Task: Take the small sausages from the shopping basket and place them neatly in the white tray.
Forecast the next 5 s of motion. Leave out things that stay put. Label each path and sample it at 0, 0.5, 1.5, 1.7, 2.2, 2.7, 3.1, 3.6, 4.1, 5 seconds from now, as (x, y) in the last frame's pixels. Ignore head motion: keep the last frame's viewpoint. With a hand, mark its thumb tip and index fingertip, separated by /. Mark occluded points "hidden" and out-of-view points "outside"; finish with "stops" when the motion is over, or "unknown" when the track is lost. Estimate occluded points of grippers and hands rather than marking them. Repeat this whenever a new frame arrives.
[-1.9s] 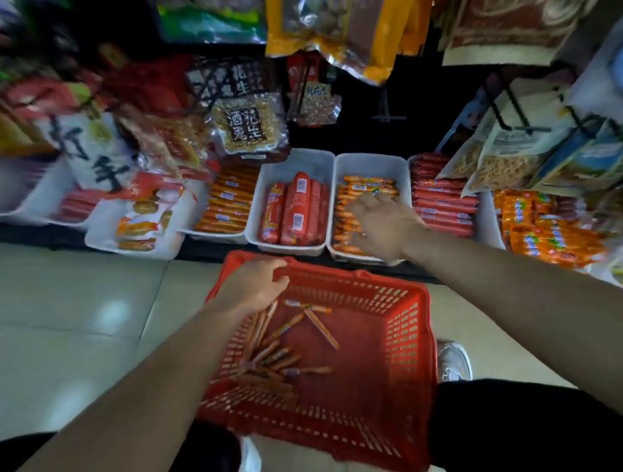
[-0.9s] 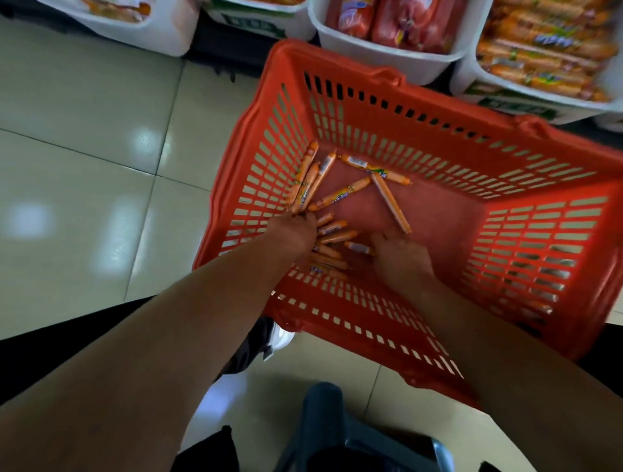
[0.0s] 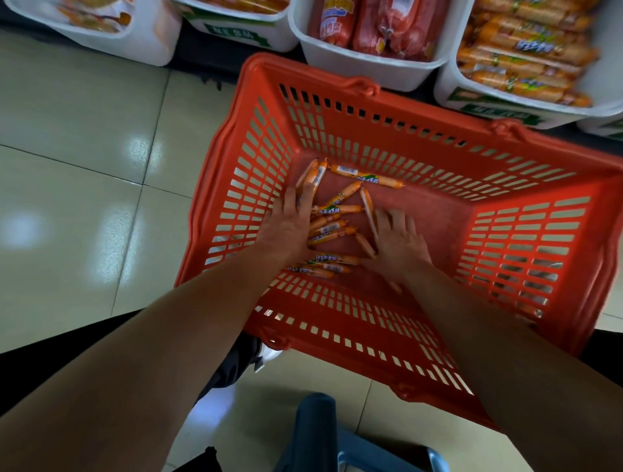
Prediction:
bunch of small orange sausages: (310, 190) (322, 210) (321, 236) (325, 249) (321, 239) (345, 165) outside outside outside outside
bunch of small orange sausages: (333, 243) (335, 245) (325, 271) (329, 276) (385, 244) (551, 128) outside (517, 29) (523, 40) (536, 44)
left hand: (319, 260)/(307, 183) (318, 252)/(317, 202) (310, 267)/(309, 243) (316, 280)/(315, 247) (314, 271)/(311, 244) (307, 210)/(308, 142) (323, 110)/(335, 43) (371, 55)/outside (377, 55)/outside (427, 35)/outside
right hand: (357, 260)/(378, 208) (346, 257)/(352, 207) (327, 288)/(337, 257) (336, 299)/(332, 263) (403, 275)/(402, 252) (543, 190)/(551, 138) outside (531, 68)/outside (557, 54)/(585, 19) (622, 18)/outside

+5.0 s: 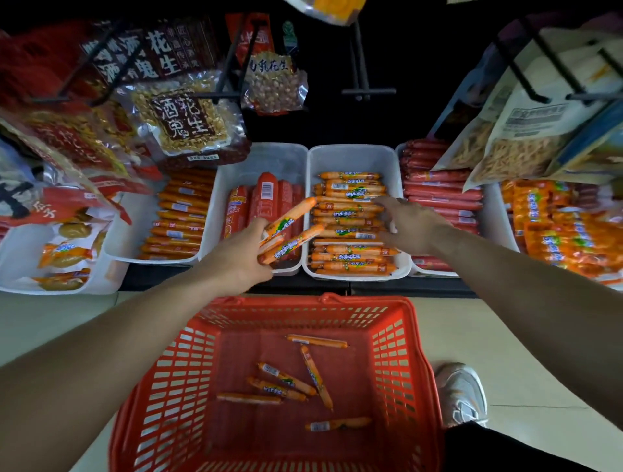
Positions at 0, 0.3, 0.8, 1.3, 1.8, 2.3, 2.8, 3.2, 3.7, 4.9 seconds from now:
bunch of small orange sausages: (287, 234) (364, 205) (376, 213) (377, 210) (366, 215) (356, 214) hidden hidden hidden hidden
pair of small orange sausages: (263, 394) (263, 394) (263, 394) (263, 394) (263, 394) (263, 394) (263, 394) (269, 398) (276, 405) (281, 422)
bunch of small orange sausages: (316, 378) (316, 378) (316, 378) (316, 378) (316, 378) (316, 378) (316, 378) (316, 378) (316, 358) (307, 347)
left hand: (272, 269)/(270, 235) (342, 231)/(345, 195) (362, 215)/(365, 203) (363, 212)/(364, 195) (354, 224)/(362, 206) (328, 284)/(327, 270) (262, 445)/(257, 394) (252, 411)/(257, 379) (261, 419)/(263, 383) (267, 431)/(267, 400)
right hand: (379, 234)/(377, 199) (419, 255)/(416, 224) (422, 262)/(417, 236) (415, 263)/(406, 250) (411, 262)/(404, 249) (406, 281)/(398, 254) (314, 434)/(323, 381) (337, 422)/(332, 403) (312, 377)/(324, 353) (311, 364)/(318, 350)

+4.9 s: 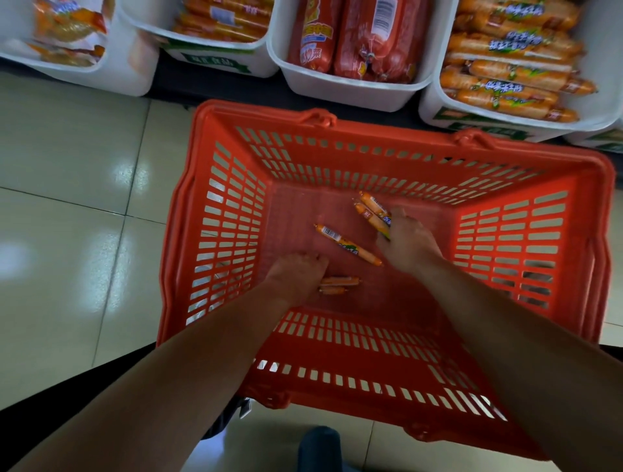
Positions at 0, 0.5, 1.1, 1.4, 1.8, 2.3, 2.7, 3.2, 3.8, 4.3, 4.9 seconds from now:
pair of small orange sausages: (333, 285) (313, 256) (326, 210) (361, 103) (405, 32) (432, 50) (550, 19) (544, 51) (555, 27) hidden hidden
bunch of small orange sausages: (377, 216) (343, 230) (406, 191) (589, 66) (570, 8) outside outside outside outside outside outside
left hand: (318, 290)/(321, 262) (303, 262)/(299, 252) (309, 229)/(304, 213) (327, 128)/(308, 117) (372, 54)/(353, 51) (413, 64)/(405, 56) (518, 26)/(532, 1) (541, 57)/outside (567, 8)/outside outside outside
right hand: (380, 235)/(390, 221) (350, 251)/(358, 237) (396, 231)/(414, 218) (609, 134)/(609, 57) (604, 40)/outside (595, 40)/outside (620, 92)/outside (599, 74)/outside (606, 58)/outside (605, 63)/outside (607, 63)/outside

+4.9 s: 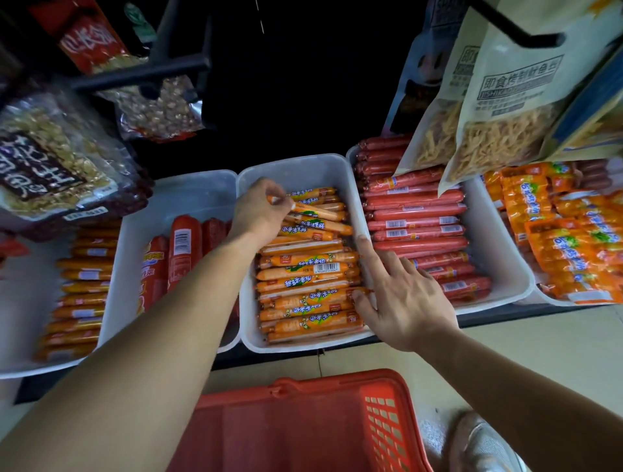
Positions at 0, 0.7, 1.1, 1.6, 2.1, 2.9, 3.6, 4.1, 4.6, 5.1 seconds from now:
left hand: (291, 198)/(284, 195) (308, 216)/(295, 196) (309, 195)/(294, 176) (311, 196)/(301, 180) (314, 228)/(297, 196) (302, 294)/(285, 261) (296, 290)/(284, 269) (313, 288)/(284, 260) (310, 266)/(273, 248) (321, 264)/(266, 228)
right hand: (354, 288)/(364, 231) (356, 290)/(363, 231) (355, 290)/(364, 231) (353, 289)/(363, 232) (352, 288)/(363, 234) (332, 292)/(308, 263) (319, 325)/(297, 261) (314, 325)/(301, 240) (304, 300)/(307, 226) (306, 289)/(310, 217)

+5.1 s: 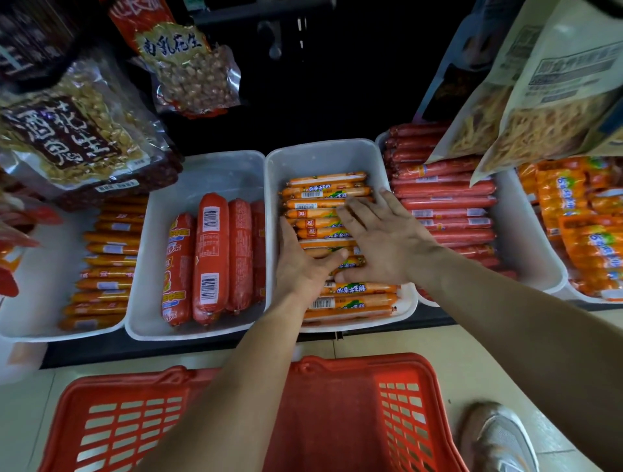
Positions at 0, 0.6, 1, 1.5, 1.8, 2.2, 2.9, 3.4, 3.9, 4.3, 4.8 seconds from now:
left hand: (349, 250)/(293, 211) (337, 215)/(302, 195) (339, 201)/(302, 185) (327, 194)/(302, 189) (324, 199)/(310, 190) (322, 190)/(297, 184) (315, 185)/(313, 178) (317, 197)/(298, 181) (320, 207)/(301, 191) (312, 208)/(295, 192) (318, 197)/(294, 174)
right hand: (333, 273)/(339, 202) (337, 259)/(343, 194) (329, 255)/(334, 188) (329, 250)/(339, 185) (329, 252)/(339, 185) (329, 247)/(336, 183) (332, 250)/(336, 183) (340, 231)/(338, 184) (342, 233)/(330, 191) (335, 234)/(338, 190) (333, 236)/(337, 187)

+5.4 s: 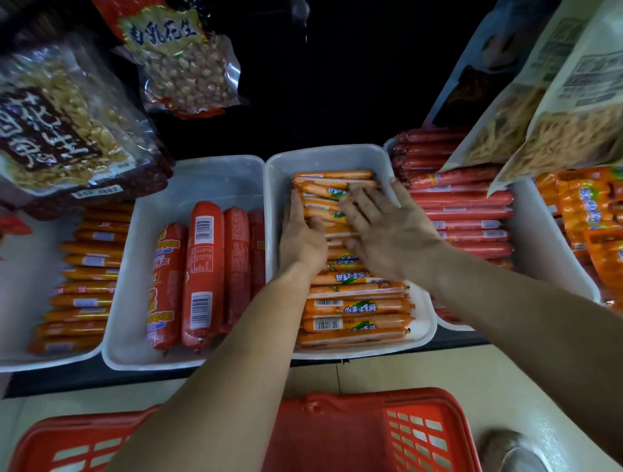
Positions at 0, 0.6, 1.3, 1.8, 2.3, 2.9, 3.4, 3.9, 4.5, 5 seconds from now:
left hand: (314, 213)/(293, 186) (315, 219)/(287, 185) (316, 198)/(285, 182) (310, 217)/(294, 190) (309, 211)/(292, 188) (330, 249)/(308, 249) (332, 268)/(308, 255) (337, 256)/(308, 224) (344, 260)/(312, 218) (327, 228)/(308, 195)
right hand: (346, 233)/(342, 188) (362, 216)/(327, 182) (351, 225)/(344, 179) (358, 223)/(346, 194) (344, 230)/(343, 184) (362, 243)/(359, 200) (342, 328)/(334, 246) (360, 256)/(364, 211) (361, 241)/(356, 197) (371, 250)/(346, 202)

